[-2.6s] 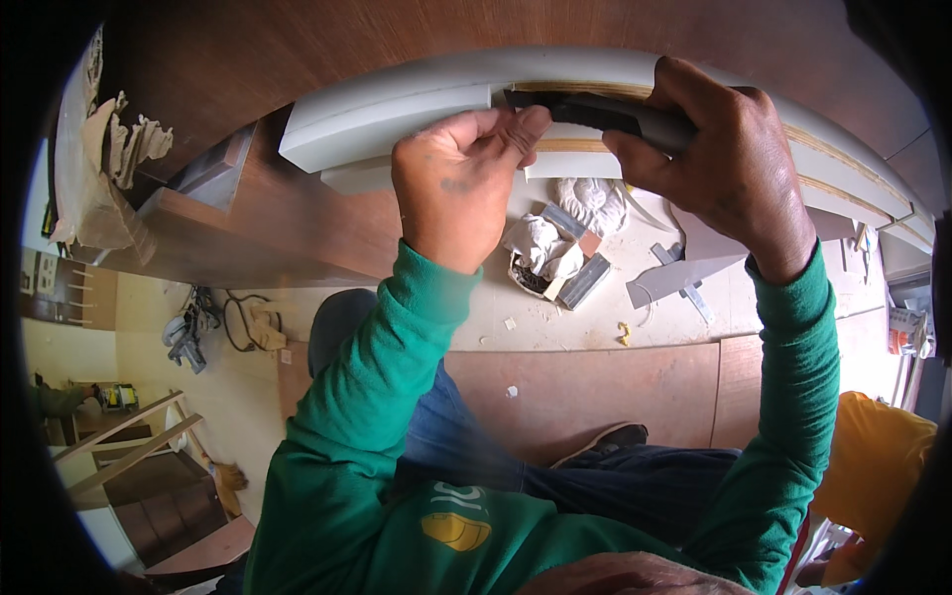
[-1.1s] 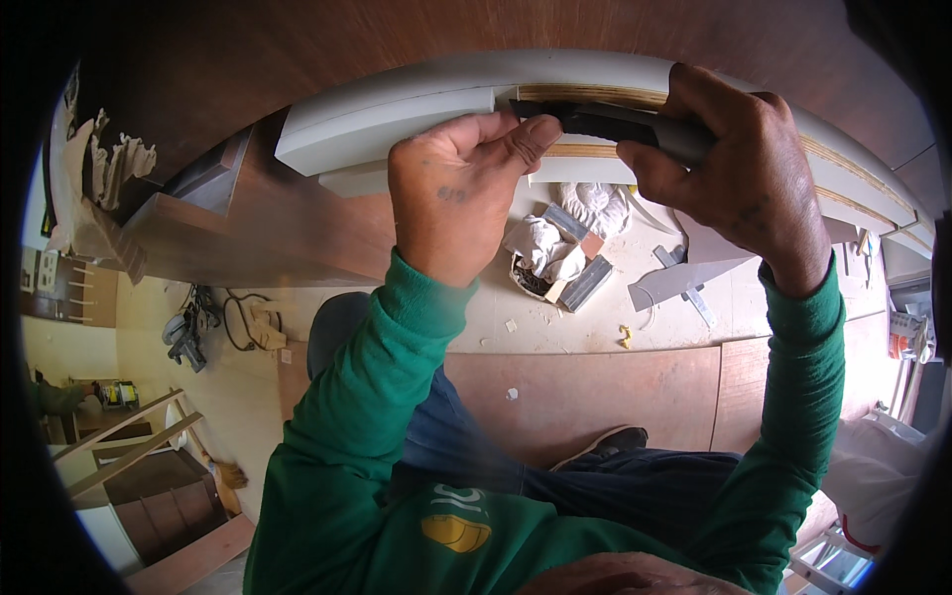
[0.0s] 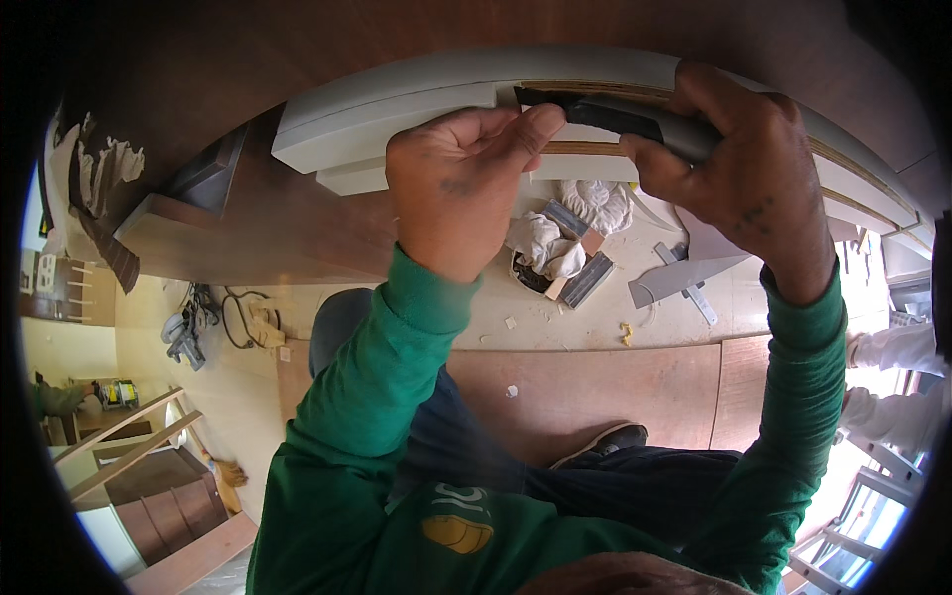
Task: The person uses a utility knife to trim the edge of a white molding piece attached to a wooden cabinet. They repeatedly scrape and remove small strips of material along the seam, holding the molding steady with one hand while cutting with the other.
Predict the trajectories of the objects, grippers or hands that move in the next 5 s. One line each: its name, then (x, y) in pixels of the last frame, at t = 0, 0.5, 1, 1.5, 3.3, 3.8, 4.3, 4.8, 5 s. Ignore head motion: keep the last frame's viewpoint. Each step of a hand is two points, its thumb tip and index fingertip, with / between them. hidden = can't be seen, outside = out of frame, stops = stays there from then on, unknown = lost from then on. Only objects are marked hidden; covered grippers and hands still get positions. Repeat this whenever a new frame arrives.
black and gray utility knife: (640, 122) (647, 126) (644, 126) (634, 121) (848, 354) (828, 303) (788, 290) (632, 320) (599, 319)
left hand: (555, 117)/(530, 119) (560, 118)/(533, 124) (559, 115)/(532, 122) (554, 110)/(531, 127) (477, 109)/(512, 76) (492, 119)/(500, 82) (494, 129)/(519, 69) (557, 326)/(599, 299) (626, 335)/(621, 261)
right hand: (639, 143)/(678, 109) (639, 145)/(676, 110) (640, 144)/(663, 103) (636, 136)/(668, 113) (694, 251)/(720, 210) (679, 231)/(703, 195) (647, 250)/(662, 227) (573, 313)/(585, 302) (579, 318)/(581, 314)

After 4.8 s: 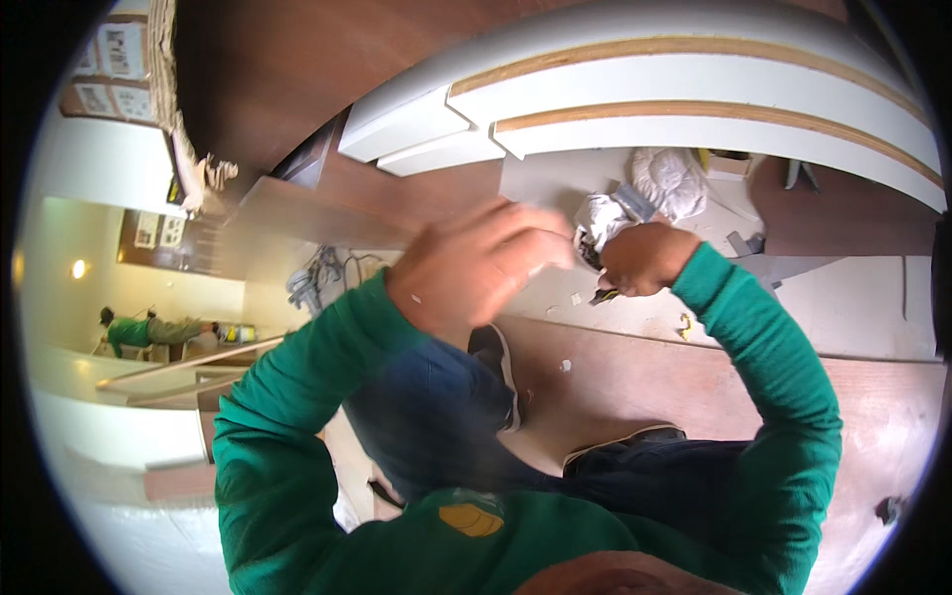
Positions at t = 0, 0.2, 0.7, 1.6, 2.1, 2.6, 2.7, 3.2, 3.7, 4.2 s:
black and gray utility knife: (617, 289) (599, 289) (616, 310) (627, 317) (594, 327) stops
dark sanding block with brown end: (637, 205) (637, 205) (637, 205) (637, 205) (645, 206) (683, 227) (682, 226) (406, 185) (392, 136) (400, 127)
left hand: (522, 278)/(552, 255) (588, 296)/(585, 223) (539, 161)/(494, 99) (504, 130)/(479, 79) (505, 144)/(478, 94) (530, 169)/(494, 110) (536, 184)/(516, 129) (505, 145)/(546, 160) (512, 101)/(603, 137) (520, 95)/(613, 138)
right hand: (609, 289)/(627, 281) (629, 299)/(634, 296) (657, 341)/(658, 324) (638, 316)/(661, 311) (662, 223)/(676, 203) (690, 238)/(708, 220) (702, 244)/(718, 222) (541, 219)/(533, 106) (461, 141)/(487, 78) (469, 136)/(496, 74)

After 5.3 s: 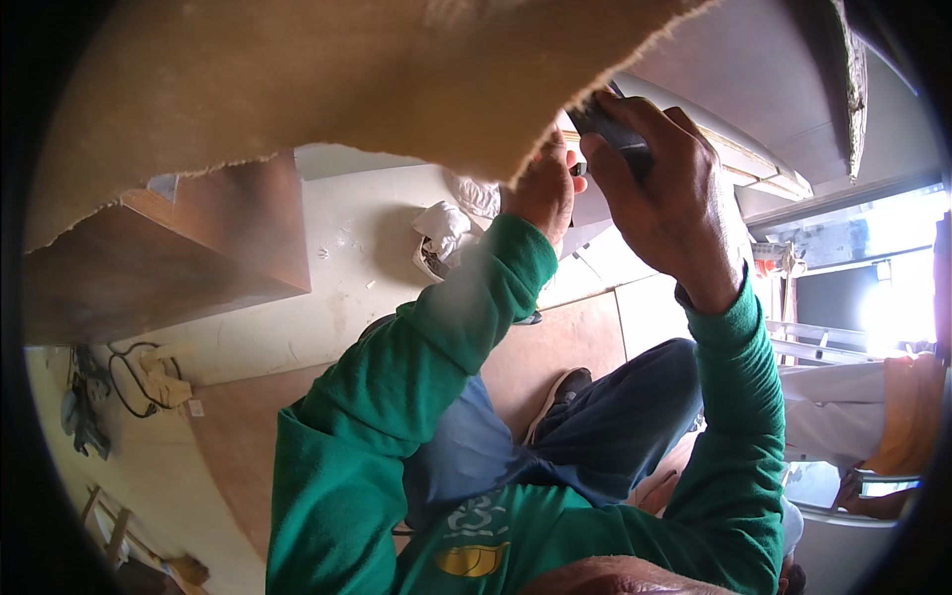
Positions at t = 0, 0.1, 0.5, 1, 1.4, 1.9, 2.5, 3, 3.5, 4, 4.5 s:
dark sanding block with brown end: (613, 131) (618, 139) (617, 144) (615, 134) (603, 121) (649, 179) (717, 260) (731, 276) (727, 261) (717, 255) (707, 263)
left hand: (555, 124)/(554, 131) (559, 129)/(556, 132) (559, 131)/(557, 135) (557, 126)/(559, 132) (545, 108)/(570, 153) (563, 130)/(546, 160) (537, 139)/(534, 121) (537, 121)/(536, 80) (529, 105)/(537, 75) (527, 94)/(528, 82) (518, 151)/(476, 119)
right hand: (605, 148)/(608, 101) (606, 148)/(609, 102) (606, 147)/(608, 103) (609, 150)/(611, 108) (601, 151)/(609, 99) (638, 200)/(652, 148) (669, 266)/(682, 228) (685, 272)/(678, 247) (686, 259)/(681, 241) (691, 250)/(683, 238) (686, 247)/(679, 236)

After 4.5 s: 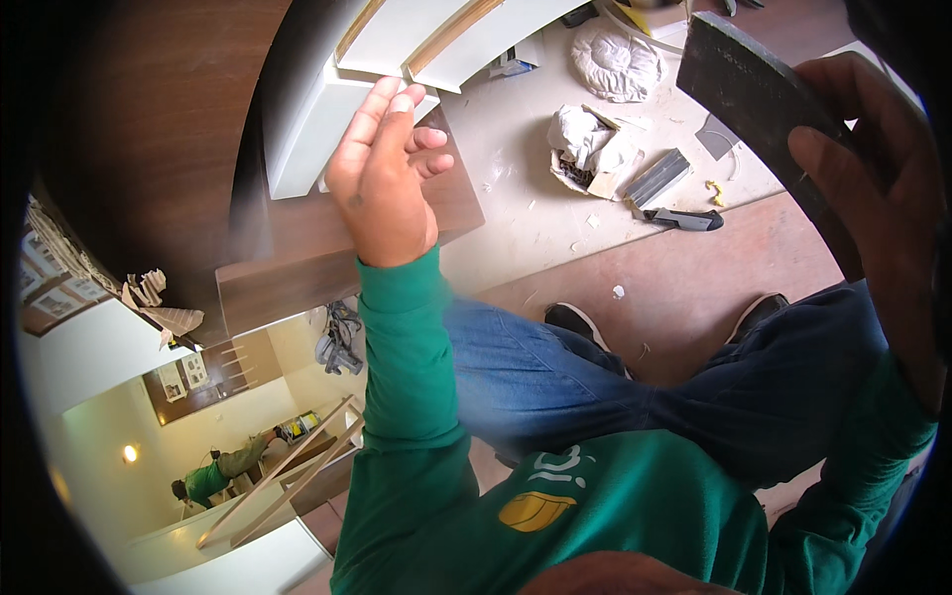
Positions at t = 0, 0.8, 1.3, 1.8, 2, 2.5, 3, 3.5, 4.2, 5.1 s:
black and gray utility knife: (683, 219) (683, 219) (683, 219) (685, 218) (679, 217) (674, 216) (689, 212) (557, 76) (505, 64) (496, 43)
dark sanding block with brown end: (781, 131) (800, 170) (764, 162) (774, 172) stops
left hand: (407, 99)/(395, 82) (463, 134)/(440, 110) (396, 95)/(435, 113) (405, 65)/(423, 110) (400, 62)/(423, 103) (429, 122)/(384, 82) (402, 118)/(398, 82) (485, 123)/(484, 115) (449, 91)/(435, 85) (446, 77)/(452, 76)
right hand: (798, 92)/(798, 68) (818, 157)/(819, 130) (762, 167)/(774, 147) (701, 220)/(699, 201) (693, 231)/(692, 211) (695, 236)/(683, 213) (716, 230)/(701, 198) (629, 70)/(611, 16) (525, 73)/(497, 37) (508, 55)/(478, 22)

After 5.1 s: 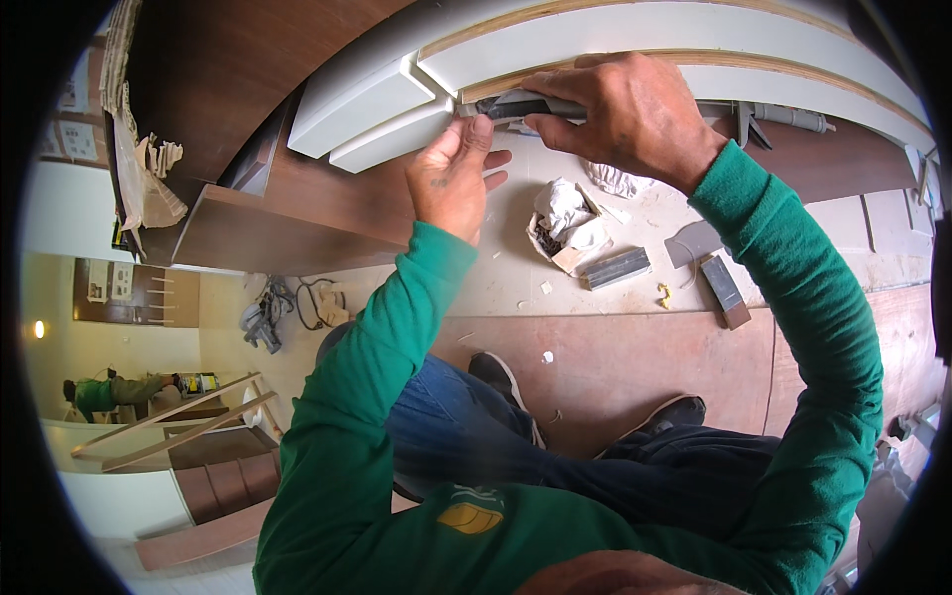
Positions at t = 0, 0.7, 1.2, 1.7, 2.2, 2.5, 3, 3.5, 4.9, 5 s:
right hand: (546, 119)/(534, 82) (545, 116)/(532, 80) (547, 118)/(536, 81) (548, 115)/(540, 83) (547, 113)/(547, 83) (549, 114)/(549, 84) (547, 115)/(549, 85) (549, 115)/(551, 85) (552, 127)/(562, 102) (552, 127)/(561, 102)

